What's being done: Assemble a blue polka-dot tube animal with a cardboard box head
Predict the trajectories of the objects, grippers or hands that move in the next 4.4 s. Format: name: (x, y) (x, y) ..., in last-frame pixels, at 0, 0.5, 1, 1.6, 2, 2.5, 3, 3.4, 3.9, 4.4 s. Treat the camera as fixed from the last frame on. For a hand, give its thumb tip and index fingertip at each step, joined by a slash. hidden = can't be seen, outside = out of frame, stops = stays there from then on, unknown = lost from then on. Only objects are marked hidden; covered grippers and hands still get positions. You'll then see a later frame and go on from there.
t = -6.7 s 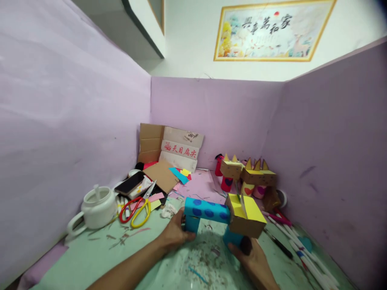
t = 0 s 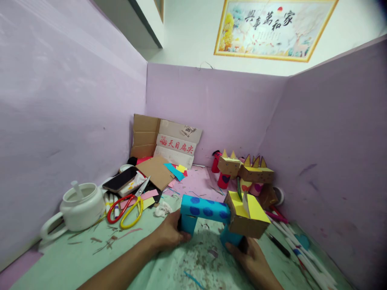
blue polka-dot tube animal with cardboard box head: (224, 214) (228, 213) (226, 216) (216, 209) (217, 209) (218, 209) (219, 210) (221, 209) (223, 212) (219, 211)
right hand: (228, 240)/(227, 228) (229, 247)/(234, 237) (219, 225)/(221, 199) (197, 214)/(192, 199) (198, 215)/(192, 200) (199, 215)/(193, 202) (199, 217)/(193, 203) (198, 215)/(192, 201) (257, 259)/(259, 269) unknown

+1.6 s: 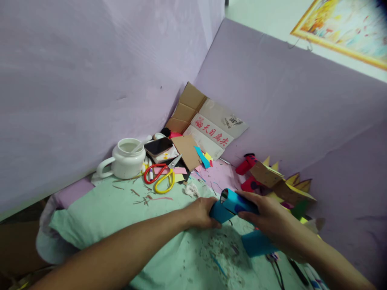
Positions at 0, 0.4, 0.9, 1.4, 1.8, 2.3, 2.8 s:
blue polka-dot tube animal with cardboard box head: (263, 216) (264, 217) (265, 216) (265, 218) (268, 218) (261, 219) (254, 216)
left hand: (221, 230)/(221, 212) (221, 229)/(222, 211) (221, 228)/(222, 213) (221, 228)/(223, 211) (220, 228)/(222, 211) (221, 224)/(221, 209) (223, 223)/(219, 213)
right hand: (239, 211)/(231, 194) (240, 213)/(232, 195) (240, 213)/(233, 197) (240, 214)/(234, 198) (239, 213)/(233, 196) (303, 283)/outside unknown

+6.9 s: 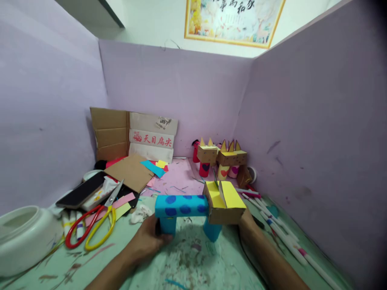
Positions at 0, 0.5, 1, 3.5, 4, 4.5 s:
left hand: (170, 237)/(170, 225) (169, 238)/(170, 224) (168, 239)/(172, 220) (166, 240)/(165, 208) (166, 231)/(164, 208) (171, 228)/(167, 213)

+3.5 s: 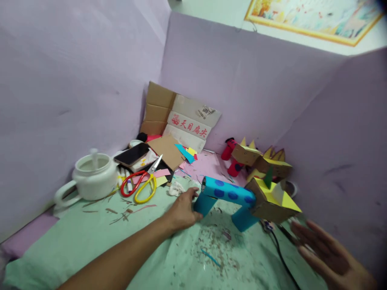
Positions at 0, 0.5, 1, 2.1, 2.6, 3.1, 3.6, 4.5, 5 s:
blue polka-dot tube animal with cardboard box head: (249, 198) (247, 196) (244, 195) (238, 194) (245, 158) (227, 150) (226, 154) (222, 160) (226, 156)
left hand: (201, 218)/(199, 191) (201, 211)/(198, 191) (208, 210)/(202, 196) (205, 207)/(204, 195) (213, 171)/(211, 161) (214, 150)/(213, 150) (208, 153)/(206, 152) (203, 167)/(199, 159) (198, 170)/(188, 161)

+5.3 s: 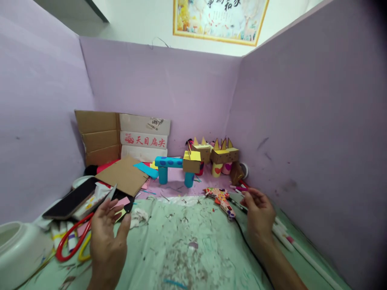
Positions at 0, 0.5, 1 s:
left hand: (129, 212)/(111, 198) (125, 208)/(101, 194) (123, 207)/(98, 194)

